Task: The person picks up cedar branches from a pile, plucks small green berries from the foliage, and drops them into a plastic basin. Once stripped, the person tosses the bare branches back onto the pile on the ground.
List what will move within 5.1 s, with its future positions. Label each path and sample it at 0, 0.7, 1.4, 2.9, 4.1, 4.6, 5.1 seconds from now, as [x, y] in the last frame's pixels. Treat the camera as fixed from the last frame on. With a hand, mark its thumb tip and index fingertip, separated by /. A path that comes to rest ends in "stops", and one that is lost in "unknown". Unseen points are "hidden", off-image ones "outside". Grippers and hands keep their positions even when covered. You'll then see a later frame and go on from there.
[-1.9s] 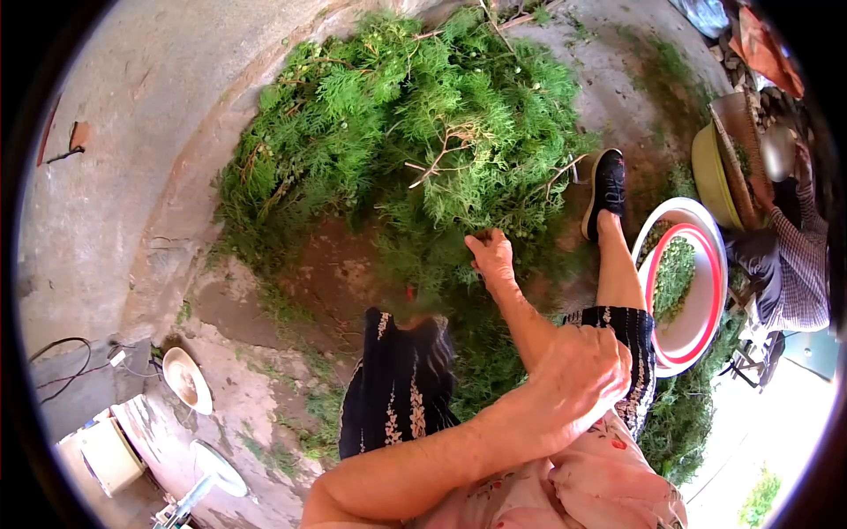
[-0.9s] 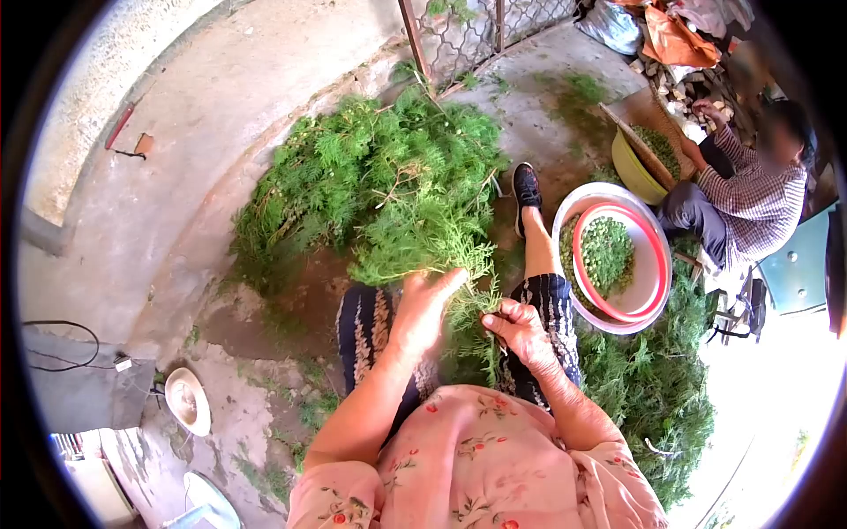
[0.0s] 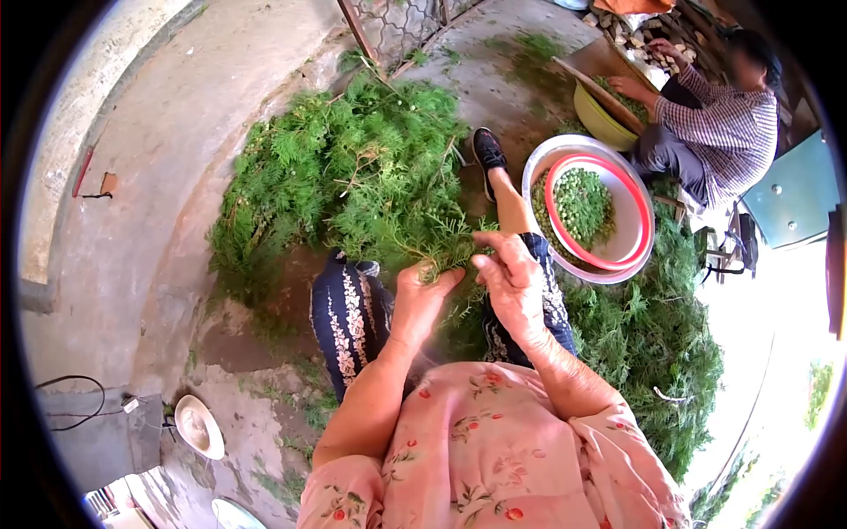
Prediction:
green cedar branch: [443, 249] [455, 259] [393, 274] [429, 240] [461, 246] [446, 240] [452, 245]
left hand: [462, 273]/[461, 258] [457, 267]/[456, 255] [372, 238]/[396, 239] [426, 249]/[416, 227] [473, 268]/[471, 259] [451, 253]/[447, 247] [456, 258]/[456, 257]
right hand: [476, 265]/[479, 239] [514, 236]/[505, 237] [469, 312]/[468, 329] [466, 319]/[476, 316] [486, 249]/[489, 247] [491, 251]/[489, 246] [452, 285]/[456, 278]

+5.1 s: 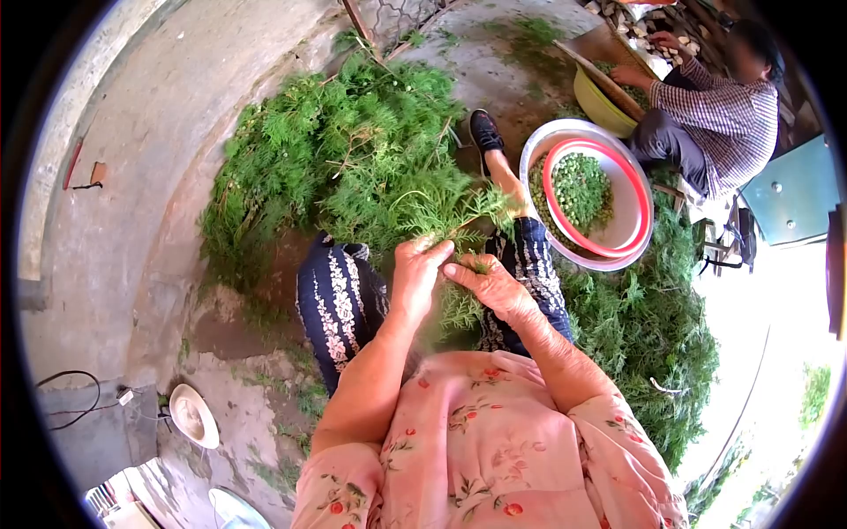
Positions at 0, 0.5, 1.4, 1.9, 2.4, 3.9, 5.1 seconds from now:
green cedar branch: [447, 227] [437, 224] [454, 229] [421, 215] [457, 227] [401, 230] [448, 216]
left hand: [451, 241]/[451, 240] [441, 236]/[441, 233] [462, 252]/[464, 250] [436, 232]/[435, 234] [457, 248]/[456, 250] [397, 217]/[397, 221] [444, 237]/[441, 239]
right hand: [447, 269]/[451, 261] [450, 272]/[447, 272] [459, 274]/[456, 277] [461, 278]/[457, 284] [459, 271]/[454, 277] [622, 199]/[619, 191] [462, 274]/[460, 262]

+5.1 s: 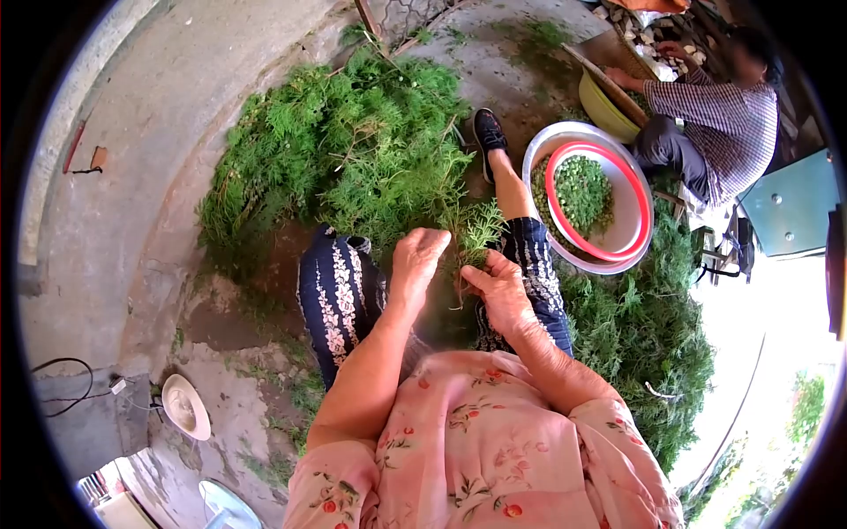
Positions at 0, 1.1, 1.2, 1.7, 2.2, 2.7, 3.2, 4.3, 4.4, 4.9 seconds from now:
green cedar branch: [453, 212] [458, 190] [459, 190] [463, 181] [486, 182] [469, 181] [475, 180] [490, 182] [493, 176] [480, 175]
left hand: [447, 233]/[444, 235] [451, 228]/[447, 224] [453, 229]/[449, 227] [453, 229]/[450, 229] [461, 239]/[458, 234] [460, 235]/[452, 243] [463, 235]/[460, 241] [472, 240]/[465, 248] [474, 239]/[466, 247] [461, 240]/[449, 249]
right hand: [465, 271]/[463, 258] [453, 274]/[463, 286] [452, 274]/[462, 292] [480, 266]/[483, 256] [459, 268]/[469, 258] [457, 271]/[463, 275] [467, 295]/[480, 303] [478, 250]/[481, 242] [477, 252]/[480, 246] [474, 277]/[484, 283]

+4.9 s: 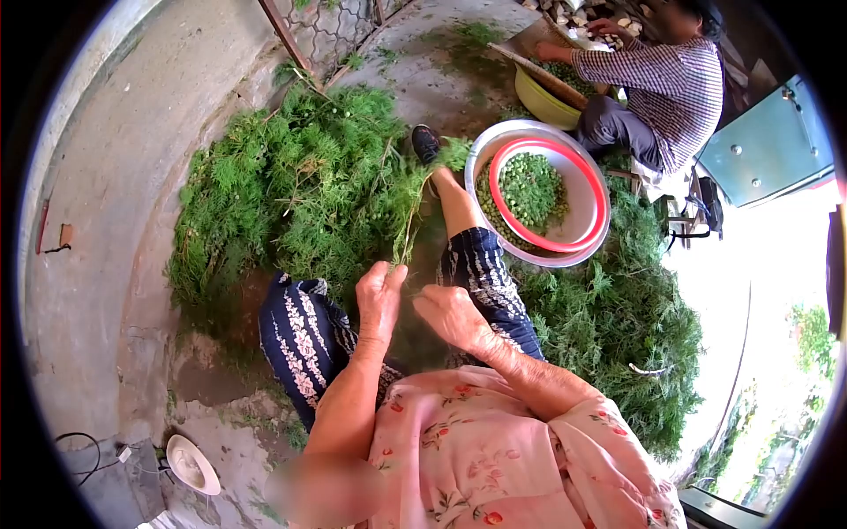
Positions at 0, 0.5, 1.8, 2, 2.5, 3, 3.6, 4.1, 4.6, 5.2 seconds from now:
green cedar branch: [410, 201] [380, 203] [392, 240] [397, 236] [411, 238] [414, 244] [414, 246] [422, 247] [411, 248] [361, 243]
left hand: [403, 269]/[393, 279] [383, 259]/[386, 262] [395, 267]/[397, 268] [391, 267]/[394, 267] [402, 271]/[405, 268] [401, 270]/[401, 275] [401, 271]/[398, 279] [414, 267]/[412, 276] [402, 274]/[398, 280] [360, 255]/[362, 266]
right hand: [419, 303]/[432, 307] [552, 207]/[541, 210] [400, 285]/[401, 278] [423, 270]/[419, 254] [412, 278]/[413, 267] [409, 287]/[414, 288] [411, 293]/[415, 293] [422, 293]/[425, 300] [418, 317]/[415, 317] [424, 325]/[420, 335]

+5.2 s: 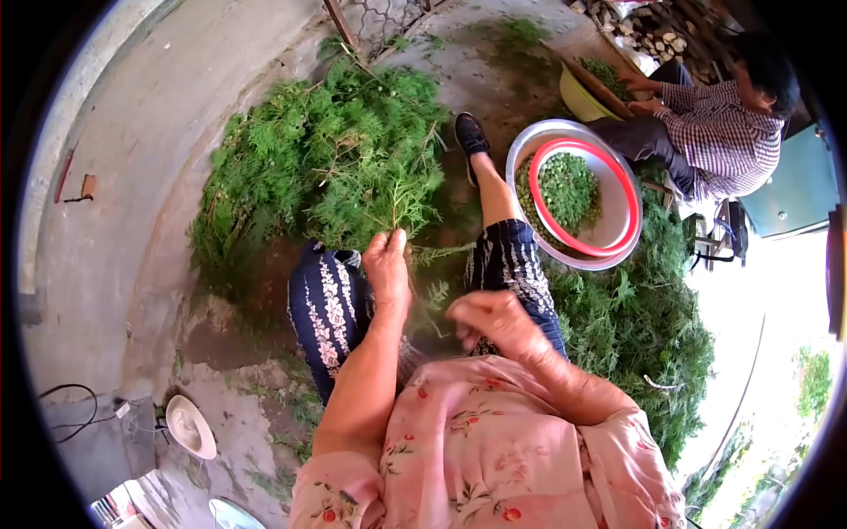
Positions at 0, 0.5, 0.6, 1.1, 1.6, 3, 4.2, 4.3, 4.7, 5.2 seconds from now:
green cedar branch: [404, 218] [419, 224] [416, 224] [413, 230] [478, 233] hidden hidden hidden hidden hidden
left hand: [400, 230]/[402, 242] [412, 233]/[415, 235] [412, 233]/[413, 234] [400, 234]/[393, 224] [380, 230]/[374, 226] [319, 238]/[320, 239] [422, 365]/[418, 355] [423, 365]/[419, 355] [427, 352]/[422, 342] [373, 274]/[361, 268]
right hand: [461, 307]/[455, 317] [550, 230]/[539, 229] [473, 271]/[474, 270] [482, 298]/[484, 296] [561, 299]/[560, 294] [468, 321]/[467, 312] [456, 323]/[454, 313] [454, 326]/[453, 316] [452, 339]/[451, 330] [445, 315]/[443, 308]

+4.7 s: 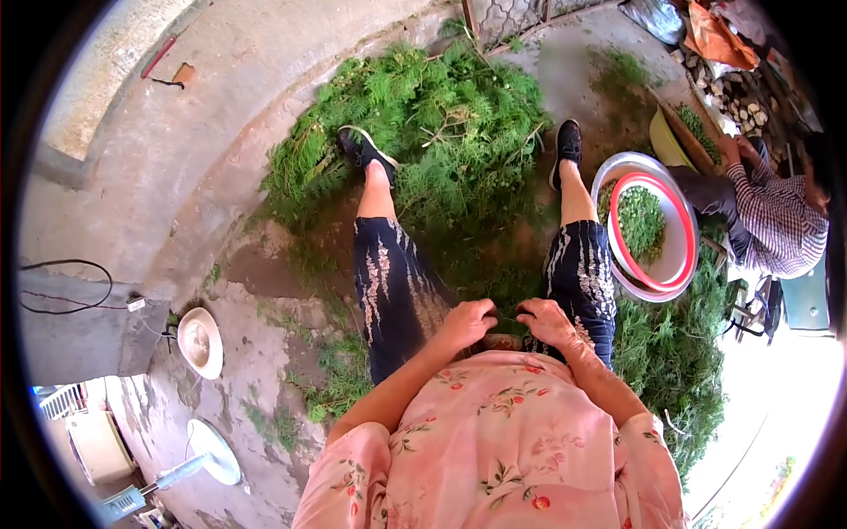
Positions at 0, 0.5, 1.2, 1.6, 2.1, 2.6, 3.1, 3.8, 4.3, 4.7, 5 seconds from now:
green cedar sprig: hidden hidden [412, 205] [428, 196] [454, 121] hidden hidden hidden hidden hidden hidden
green cedar sprig: hidden hidden hidden hidden hidden [406, 204] [414, 197] [451, 155] hidden hidden hidden
cedar branch with berries: hidden hidden hidden hidden hidden hidden hidden [460, 235] [463, 236] [476, 157] [446, 128]
left hand: [494, 322]/[491, 312] [452, 241]/[441, 233] [420, 235]/[410, 235] [441, 222]/[435, 225] [473, 153]/[473, 148] [413, 224]/[410, 222] [426, 204]/[419, 201] [429, 211]/[421, 199] [445, 241]/[436, 242] [461, 190]/[458, 193] [453, 166]/[455, 170]
right hand: [520, 317]/[520, 309] [519, 293]/[518, 286] [521, 274]/[518, 272] [522, 276]/[518, 276] [524, 274]/[519, 274] stops

